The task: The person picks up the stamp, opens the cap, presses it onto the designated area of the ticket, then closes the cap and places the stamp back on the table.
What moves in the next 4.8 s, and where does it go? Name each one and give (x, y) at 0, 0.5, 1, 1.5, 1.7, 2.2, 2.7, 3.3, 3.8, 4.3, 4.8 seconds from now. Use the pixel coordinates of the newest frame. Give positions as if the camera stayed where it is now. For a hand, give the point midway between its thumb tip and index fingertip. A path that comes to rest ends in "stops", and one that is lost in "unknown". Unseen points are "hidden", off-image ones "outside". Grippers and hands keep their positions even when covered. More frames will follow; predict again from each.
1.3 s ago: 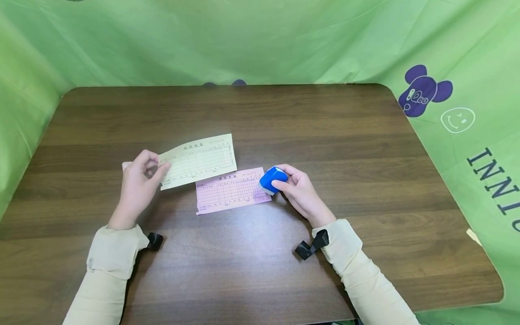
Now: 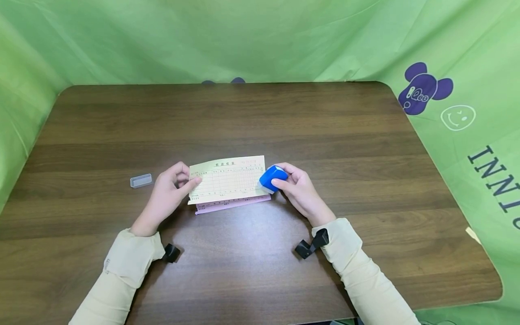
pale yellow paper ticket: (227, 180) (232, 186) (232, 193) (232, 192) (234, 192) (234, 191) (234, 189) (232, 186) (228, 182) (228, 182) (232, 185)
pink paper ticket: (231, 204) (231, 204) (231, 204) (231, 204) (231, 204) (231, 204) (260, 167) (253, 164) (244, 157) (244, 158) (247, 161)
left hand: (209, 181) (214, 187) (215, 192) (215, 186) (216, 185) (226, 193) (225, 193) (225, 194) (223, 191) (226, 193) (229, 198)
right hand: (285, 176) (285, 176) (285, 179) (284, 180) (284, 180) (283, 180) (283, 181) (282, 181) (281, 180) (280, 179) (276, 183)

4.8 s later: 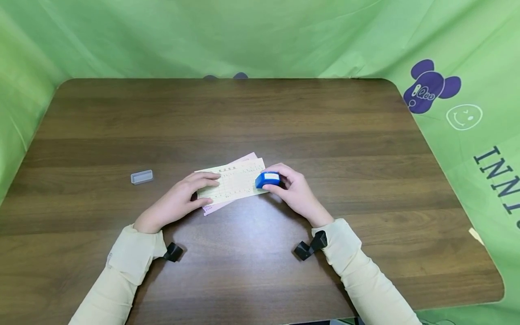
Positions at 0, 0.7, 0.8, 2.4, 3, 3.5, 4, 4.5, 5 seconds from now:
right hand: (277, 180) (276, 187) (276, 187) (273, 187) (273, 187) (273, 188) (273, 188) stops

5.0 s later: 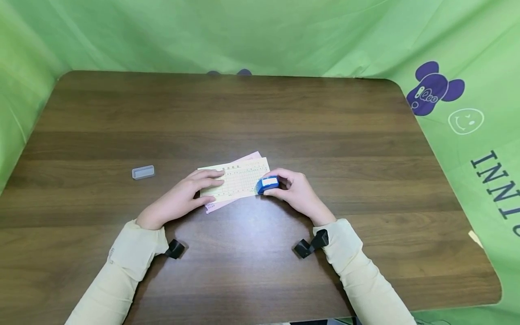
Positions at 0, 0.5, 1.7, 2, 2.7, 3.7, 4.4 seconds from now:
blue stamp: (267, 184) (272, 177) (283, 168) stops
clear plastic stamp cap: (143, 172) (143, 172) (143, 172) (143, 172) (143, 172) (148, 172) (183, 169)
left hand: (232, 191) (232, 191) (233, 190) (231, 183) (163, 171) (157, 174) (193, 172)
right hand: (277, 186) (284, 178) (299, 163) stops

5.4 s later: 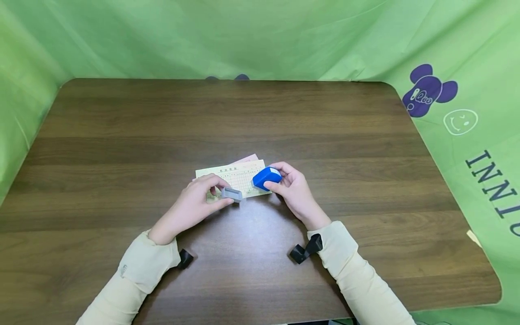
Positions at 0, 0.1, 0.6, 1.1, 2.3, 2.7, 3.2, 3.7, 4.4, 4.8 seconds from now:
blue stamp: (266, 178) (264, 179) (254, 187) (249, 187) (249, 194) (249, 196) (248, 197) (247, 197) (250, 197) (255, 192)
clear plastic stamp cap: (232, 194) (233, 195) (238, 199) (237, 198) (239, 204) (240, 205) (238, 205) (237, 206) (239, 206) (245, 203)
left hand: (245, 196) (247, 197) (251, 201) (250, 199) (254, 204) (255, 206) stops
right hand: (279, 177) (276, 179) (265, 186) (259, 186) (258, 194) (259, 196) (258, 197) (258, 198) (259, 198) (265, 192)

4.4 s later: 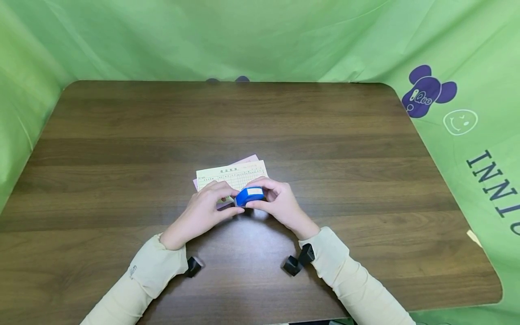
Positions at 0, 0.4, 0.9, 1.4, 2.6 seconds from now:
blue stamp: (249, 196) (255, 190) (273, 175) (293, 163) (306, 161)
clear plastic stamp cap: (239, 204) (244, 200) (263, 184) (283, 170) (298, 168)
right hand: (259, 197) (265, 191) (284, 175) (305, 163) (318, 159)

